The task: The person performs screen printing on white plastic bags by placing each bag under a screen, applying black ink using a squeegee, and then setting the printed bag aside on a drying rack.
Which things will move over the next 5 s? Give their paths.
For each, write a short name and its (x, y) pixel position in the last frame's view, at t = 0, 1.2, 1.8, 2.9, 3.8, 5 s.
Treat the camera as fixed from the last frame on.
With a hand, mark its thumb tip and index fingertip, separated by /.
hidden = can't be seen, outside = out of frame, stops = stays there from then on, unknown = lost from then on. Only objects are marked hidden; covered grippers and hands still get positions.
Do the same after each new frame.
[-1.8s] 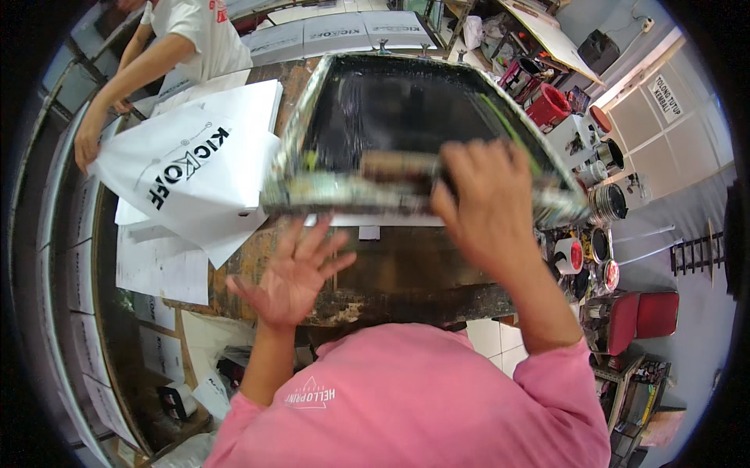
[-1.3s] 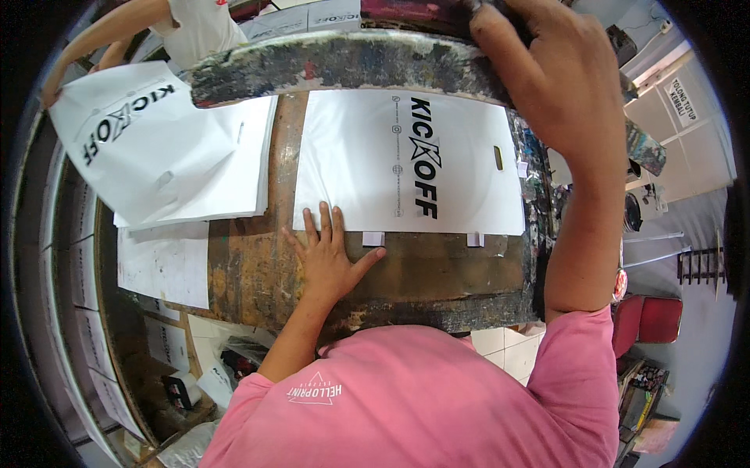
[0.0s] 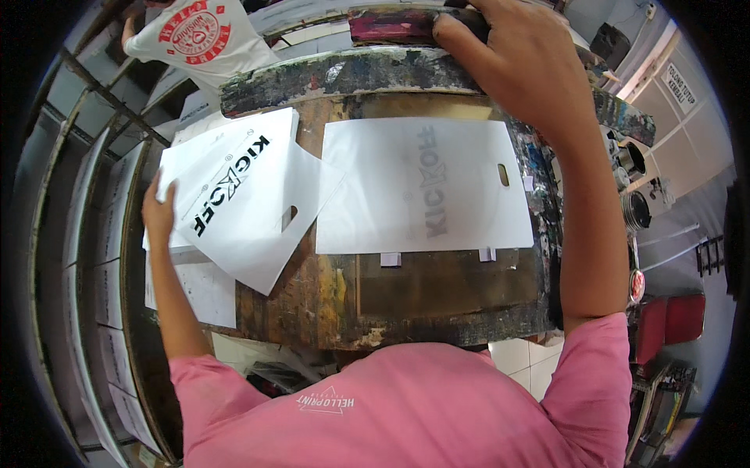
ink-stained screen printing frame: (428, 73) (424, 187) (433, 184) (392, 68) (441, 85) (423, 186)
wooden squeegee: (451, 29) (419, 103) (452, 246) hidden (440, 44) (421, 103)
white KICKOFF plastic bag: (422, 185) hidden hidden (427, 171) (253, 182) (247, 181)
left hand: (168, 186)/(156, 170) (290, 318)/(337, 303) (287, 303)/(345, 289) (374, 196)/(352, 173) (220, 167)/(217, 155) (294, 315)/(340, 297)
right hand: (446, 9)/(481, 31) (405, 106)/(413, 101) (434, 254)/(447, 237) outside/(472, 40) (436, 10)/(470, 45) (406, 108)/(414, 101)

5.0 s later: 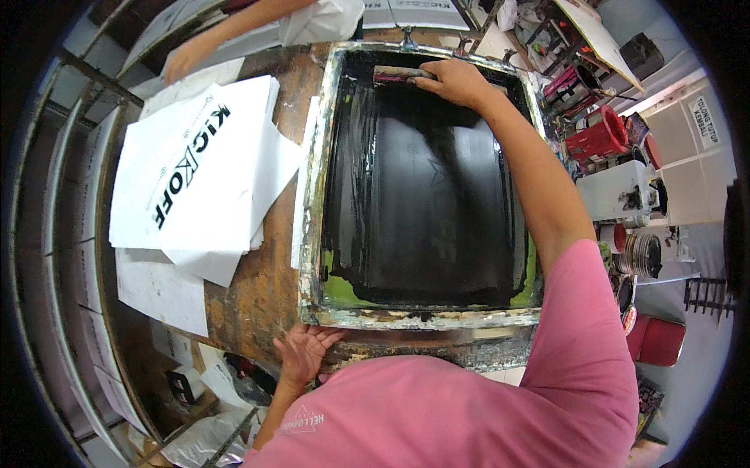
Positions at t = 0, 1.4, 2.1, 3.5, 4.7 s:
ink-stained screen printing frame: (424, 187) (473, 115) (461, 79) (583, 153) (600, 147)
wooden squeegee: (434, 80) hidden (594, 18) (541, 14) hidden
white KICKOFF plastic bag: (444, 239) (444, 239) (457, 250) (211, 370) (211, 370)
white KICKOFF plastic bag: hidden hidden (414, 262) (432, 196) (432, 197)
left hand: (266, 338)/(317, 313) (382, 294)/(335, 244) (366, 198)/(338, 167) (479, 273)/(482, 254) (507, 282)/(524, 237)
right hand: (413, 84)/(424, 75) (645, 37)/(637, 109) (618, 7)/(618, 80) unknown

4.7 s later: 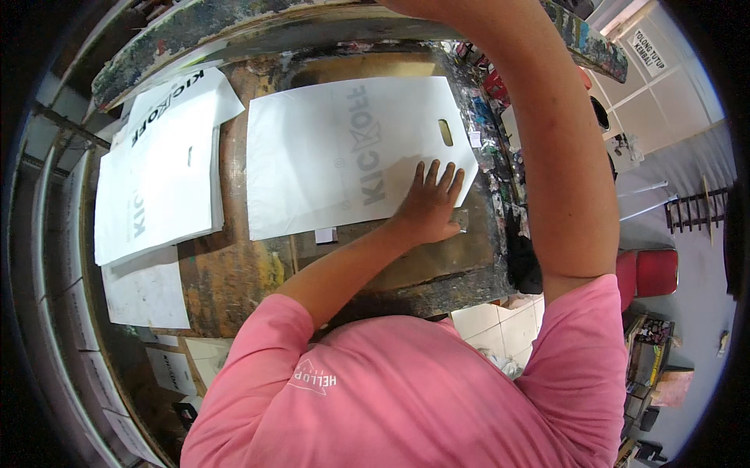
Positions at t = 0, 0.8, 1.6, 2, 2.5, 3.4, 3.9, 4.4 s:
ink-stained screen printing frame: (334, 14) (346, 38) (349, 54) (349, 147) (359, 152) (367, 143) (336, 84) (250, 34)
wooden squeegee: hidden hidden hidden (378, 236) (356, 121) (384, 199) (345, 29) (341, 10)
left hand: (454, 219)/(456, 173) (442, 253)/(419, 193) (407, 238)/(362, 168) (221, 282)/(291, 266) (247, 305)/(297, 291) (238, 303)/(287, 274) (309, 236)/(264, 205) (332, 247)/(272, 226)
right hand: outside outside outside (363, 248)/(366, 225) (339, 136)/(343, 119) (356, 211)/(367, 186) (309, 40)/(363, 22) outside

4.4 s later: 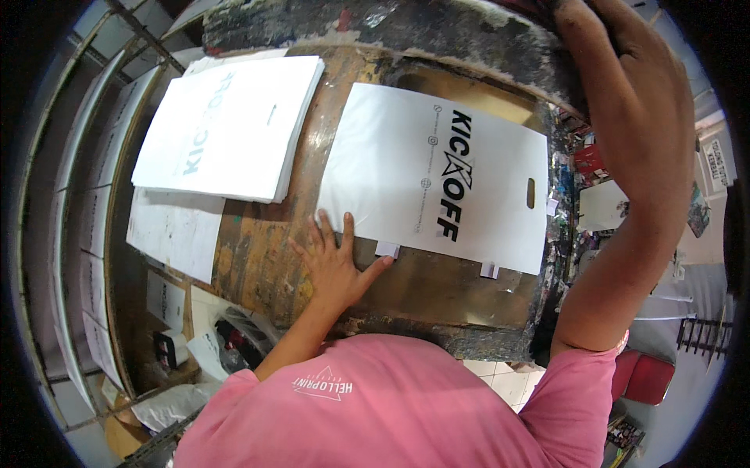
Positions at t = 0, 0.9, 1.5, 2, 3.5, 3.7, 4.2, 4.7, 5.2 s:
ink-stained screen printing frame: (445, 35) (465, 69) (468, 68) (451, 171) (487, 183) (484, 159) (484, 74) (476, 53) (456, 59)
wooden squeegee: (551, 73) (557, 36) (552, 31) (446, 274) (509, 183) (520, 120) (549, 32) (568, 23) (549, 24)
white KICKOFF plastic bag: (436, 173) (388, 163) (236, 160) (361, 32) (361, 32) (361, 32) (361, 32) hidden hidden
white KICKOFF plastic bag: hidden (529, 223) (529, 223) (529, 223) (529, 223) (529, 223) (446, 181) (340, 164) (248, 124)
left hand: (390, 260)/(337, 215) (270, 178)/(250, 148) (196, 131)/(178, 105) (279, 254)/(340, 263) (199, 261)/(307, 202) (368, 256)/(346, 198) (375, 223)/(348, 192) (308, 170)/(291, 138) (181, 136)/(178, 124)
right hand: (577, 6)/(593, 52) (555, 37)/(585, 48) (561, 48)/(585, 7) (423, 283)/(434, 263) (483, 196)/(517, 181) (518, 122)/(549, 110) (561, 33)/(585, 40) (569, 18)/(590, 33) (570, 26)/(592, 36)

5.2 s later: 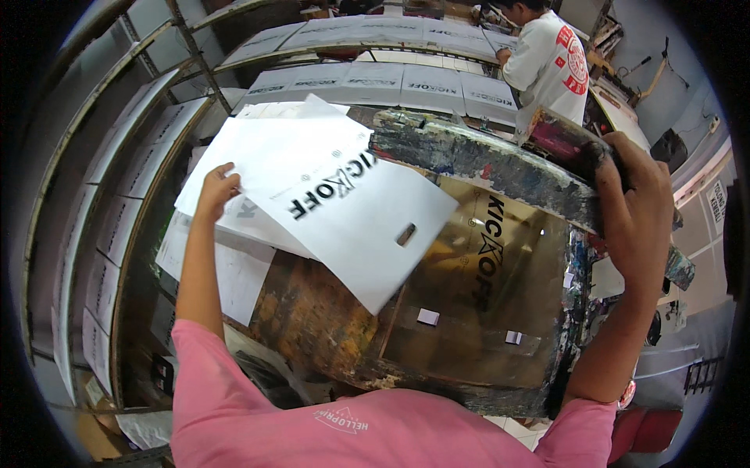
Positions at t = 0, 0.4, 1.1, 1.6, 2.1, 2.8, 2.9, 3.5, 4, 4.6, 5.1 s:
ink-stained screen printing frame: (521, 175) (511, 176) (541, 199) (557, 205) (549, 192) (553, 184) (559, 191) (592, 211) (591, 208) (592, 223) (565, 195)
wooden squeegee: (586, 152) (602, 150) (581, 166) (589, 168) (584, 157) (590, 153) (592, 158) (607, 173) (598, 165) hidden hidden
white KICKOFF plastic bag: (334, 193) (266, 187) (508, 107) (508, 107) (508, 107) (508, 107) (508, 107) hidden hidden hidden hidden
bunch of white plastic bags: hidden hidden hidden (264, 177) (267, 179) (264, 176) (265, 174) (276, 180) (418, 228) (461, 243) (478, 250)
left hand: (237, 180)/(233, 167) (189, 165)/(184, 148) (357, 186)/(344, 172) (356, 193)/(335, 181) (350, 192)/(329, 181) (330, 167)/(316, 169) (331, 165)/(320, 166) (348, 175)/(335, 161) (492, 221)/(471, 198) (540, 245)/(540, 235) (551, 265)/(546, 254)
right hand: (600, 158)/(612, 156) (609, 159)/(613, 133) (585, 169)/(600, 150) (583, 169)/(599, 146) (587, 163)/(600, 138) (595, 139)/(602, 179) (599, 149)/(603, 178) (609, 154)/(607, 183) (608, 150)/(601, 170) (635, 186)/(623, 206) (625, 184)/(617, 203)

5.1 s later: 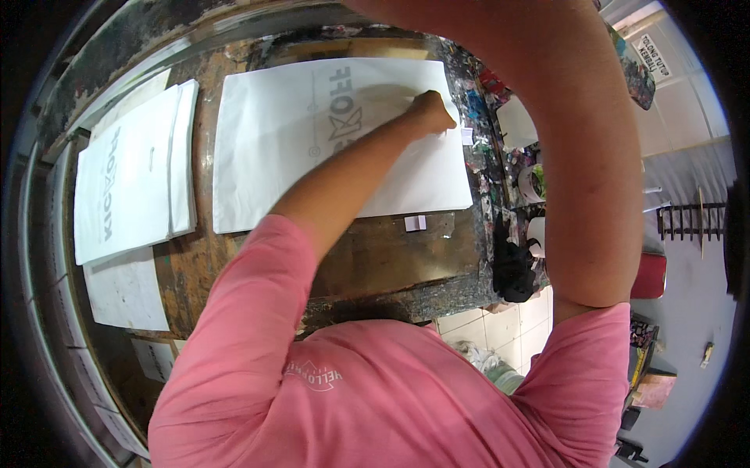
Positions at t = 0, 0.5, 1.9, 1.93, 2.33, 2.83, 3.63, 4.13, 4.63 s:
ink-stained screen printing frame: (234, 18) (194, 10) (234, 35) (231, 43) (267, 51) (255, 69) (478, 38) (448, 27) (455, 38)
bunch of white plastic bags: (334, 140) (332, 146) (328, 145) (328, 144) (327, 139) (332, 142) (354, 123) (334, 124) (353, 116)
left hand: (446, 124)/(436, 114) (316, 71)/(311, 53) (238, 149)/(211, 148) (240, 150)/(215, 150) (243, 144)/(223, 146) (232, 148)/(219, 149) (219, 136)/(220, 127) (209, 140)/(205, 138) (210, 144)/(205, 147)

